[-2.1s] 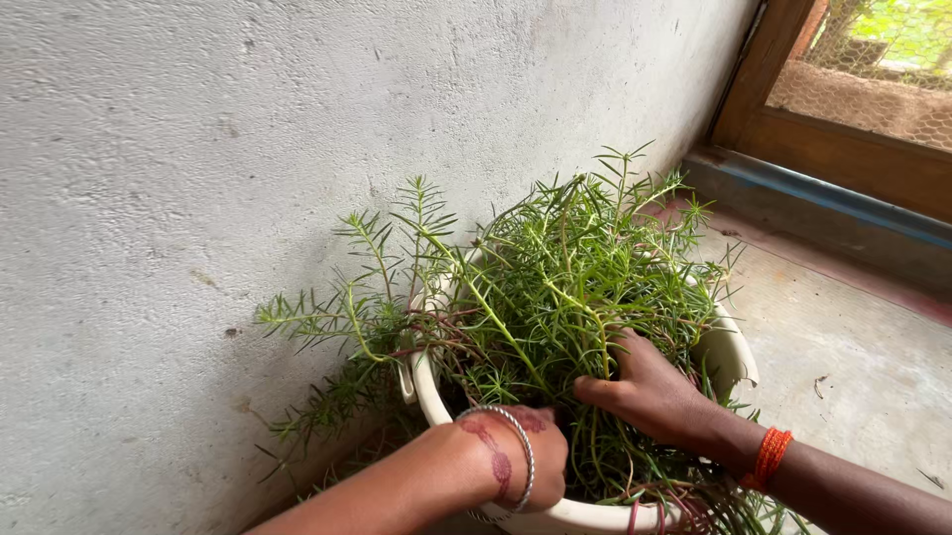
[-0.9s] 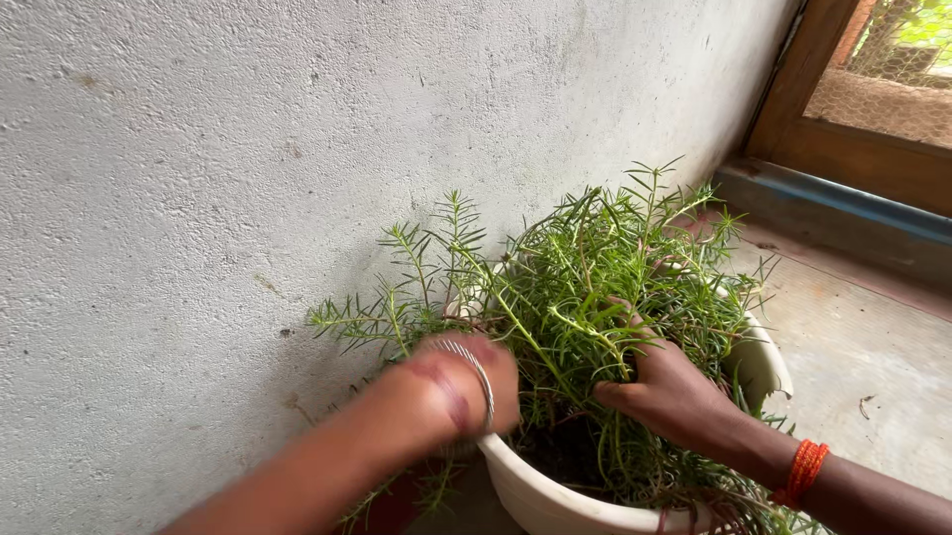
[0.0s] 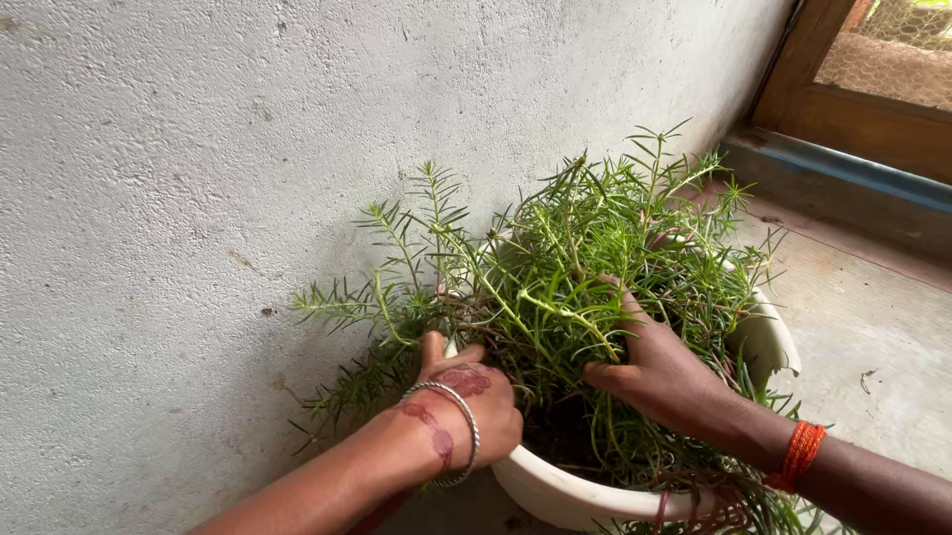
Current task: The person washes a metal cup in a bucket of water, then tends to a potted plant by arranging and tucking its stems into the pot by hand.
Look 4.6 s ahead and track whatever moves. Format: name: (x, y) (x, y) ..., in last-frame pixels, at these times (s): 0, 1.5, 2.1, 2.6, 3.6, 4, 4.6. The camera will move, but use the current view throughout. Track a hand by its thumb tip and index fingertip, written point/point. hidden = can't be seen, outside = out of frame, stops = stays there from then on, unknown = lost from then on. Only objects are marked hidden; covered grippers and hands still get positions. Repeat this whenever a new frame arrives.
green needle-leaved plant stems: (595, 279) (565, 273) (585, 271) (591, 282) (613, 271) (578, 274) (607, 266)
left hand: (480, 447)/(475, 440) (503, 413)/(489, 417) (504, 376)/(494, 379) (496, 431)/(474, 433) (604, 359)/(572, 301) (688, 299)/(691, 263) (652, 353)/(642, 337)
right hand: (588, 373)/(610, 279) (573, 405)/(525, 390) (557, 411)/(523, 400) (557, 414)/(527, 403) (757, 297)/(763, 309) (691, 333)/(690, 318) (715, 315)/(735, 300)

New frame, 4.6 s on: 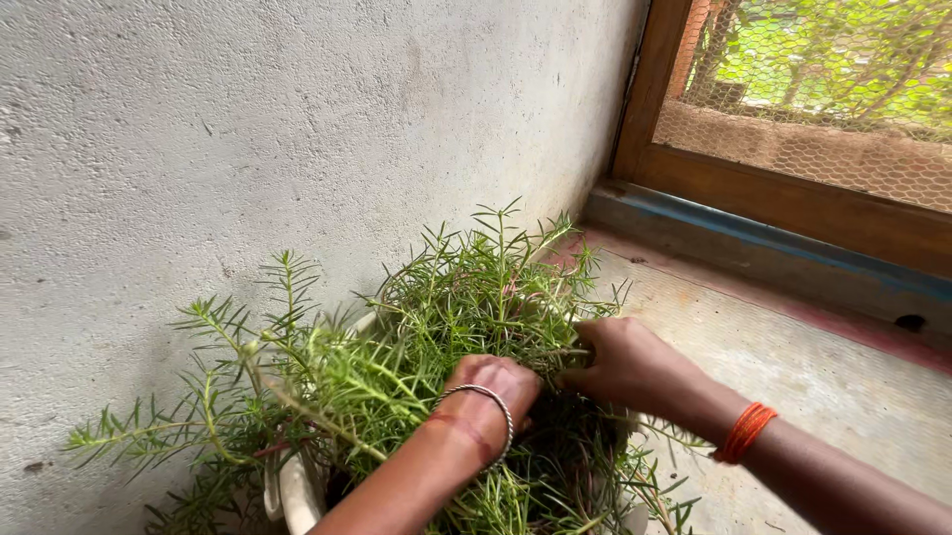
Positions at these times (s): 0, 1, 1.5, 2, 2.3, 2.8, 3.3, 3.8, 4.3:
green needle-leaved plant stems: (469, 334) (457, 388) (440, 385) (440, 381) (439, 371) (452, 364) (454, 359) (472, 372) (466, 374)
left hand: (522, 418)/(512, 402) (479, 334)/(482, 306) (509, 352)/(519, 332) (534, 377)/(527, 358) (533, 388)/(516, 373) (605, 441)/(599, 429) (579, 474)/(590, 416) (514, 391)/(535, 388) (614, 427)/(619, 441)
right hand: (567, 375)/(585, 356) (579, 239)/(582, 244) (559, 255)/(559, 249) (539, 276)/(539, 264) (560, 315)/(543, 295) (568, 289)/(554, 275) (666, 395)/(664, 405) (579, 455)/(576, 461) (614, 437)/(588, 429)

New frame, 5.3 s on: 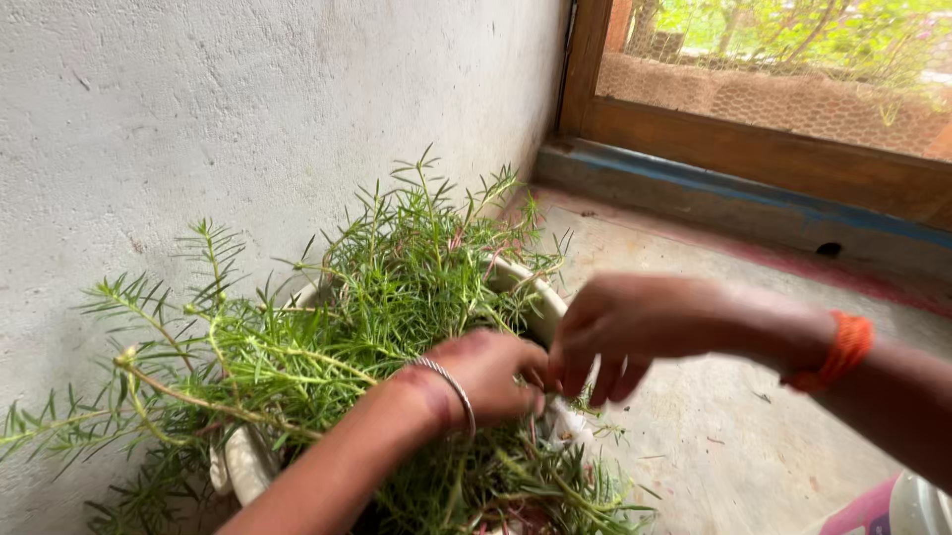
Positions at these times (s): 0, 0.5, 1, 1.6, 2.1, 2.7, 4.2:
green needle-leaved plant stems: (394, 330) (393, 330) (383, 317) (370, 314) (368, 318) (371, 334) (370, 319)
left hand: (542, 404)/(554, 389) (457, 416)/(479, 413) (470, 405)/(478, 397) (435, 404)/(456, 401) (436, 407)/(462, 404) (440, 418)/(468, 407) (455, 425)/(466, 411)
right hand: (553, 352)/(557, 382) (535, 366)/(530, 375) (524, 376)/(508, 362) (491, 358)/(502, 353) (520, 383)/(514, 367) (507, 395)/(511, 369) (498, 327)/(488, 321)

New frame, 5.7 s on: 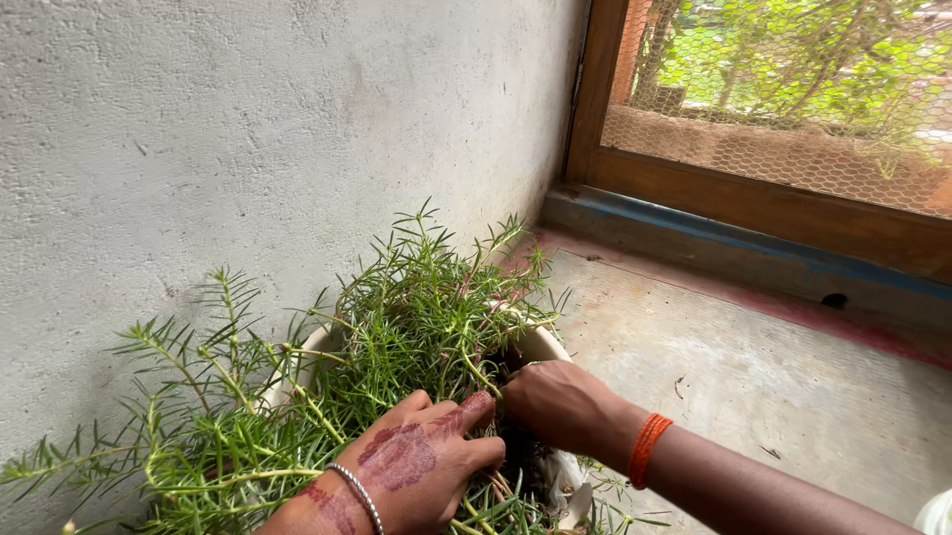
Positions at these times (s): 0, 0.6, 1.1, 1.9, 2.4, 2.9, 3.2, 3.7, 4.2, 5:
green needle-leaved plant stems: (387, 379) (386, 373) (398, 371) (386, 380) (388, 378) (406, 370) (415, 367) (375, 369) (382, 371) (399, 344)
left hand: (456, 483)/(478, 469) (458, 476)/(481, 463) (456, 487)/(481, 467) (445, 481)/(473, 467) (463, 481)/(477, 471) (448, 352)/(465, 338) (454, 351)/(442, 287) (348, 325)/(312, 272) (351, 452)/(366, 395) (354, 346)/(362, 351)
right hand: (516, 405)/(531, 418) (512, 405)/(522, 402) (518, 406)/(516, 396) (513, 396)/(513, 397) (521, 366)/(517, 373) (492, 270)/(494, 291) (457, 281)/(471, 293) (398, 302)/(368, 288) (449, 367)/(399, 373) (415, 404)/(388, 376)

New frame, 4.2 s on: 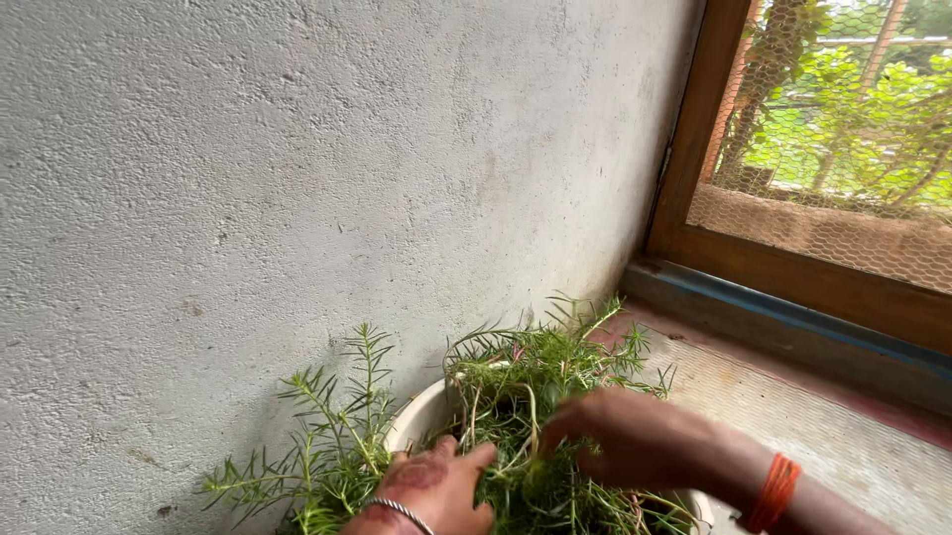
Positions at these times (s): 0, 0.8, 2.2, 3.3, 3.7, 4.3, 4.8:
green needle-leaved plant stems: (513, 438) (513, 410) (518, 473) (519, 481) (525, 476) (528, 492) (532, 499)
left hand: (482, 514)/(488, 458) (470, 406)/(473, 410) (482, 418)/(486, 401) (479, 430)/(482, 409) (479, 406)/(479, 392) (456, 475)/(452, 427) (448, 351)/(461, 321)
right hand: (583, 445)/(533, 444) (528, 472)/(501, 440) (517, 430)/(498, 402) (533, 441)/(498, 407) (525, 427)/(509, 390) (514, 464)/(509, 411) (490, 412)/(475, 379)

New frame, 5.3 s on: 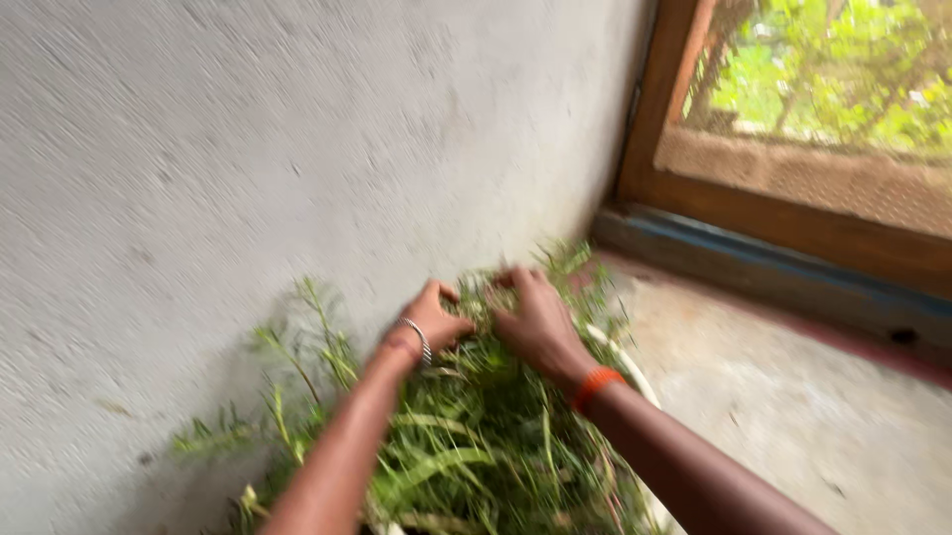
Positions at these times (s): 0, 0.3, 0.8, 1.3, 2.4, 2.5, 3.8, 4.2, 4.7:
green needle-leaved plant stems: (476, 394) (479, 380) (487, 383) (507, 373) (529, 377) (526, 375) (517, 376) (524, 375) (551, 386)
left hand: (477, 321)/(453, 302) (458, 327)/(438, 302) (467, 326)/(460, 302) (487, 313)/(485, 297) (537, 334)/(533, 319) (524, 328)/(528, 298) (526, 309)/(507, 296) (530, 306)/(512, 292) (587, 301)/(575, 301)
right hand: (500, 310)/(506, 281) (492, 313)/(498, 295) (510, 325)/(515, 266) (536, 329)/(558, 286) (587, 315)/(575, 292) (588, 316)/(580, 298) (542, 300)/(569, 317) (549, 306)/(581, 324) (600, 313)/(631, 334)

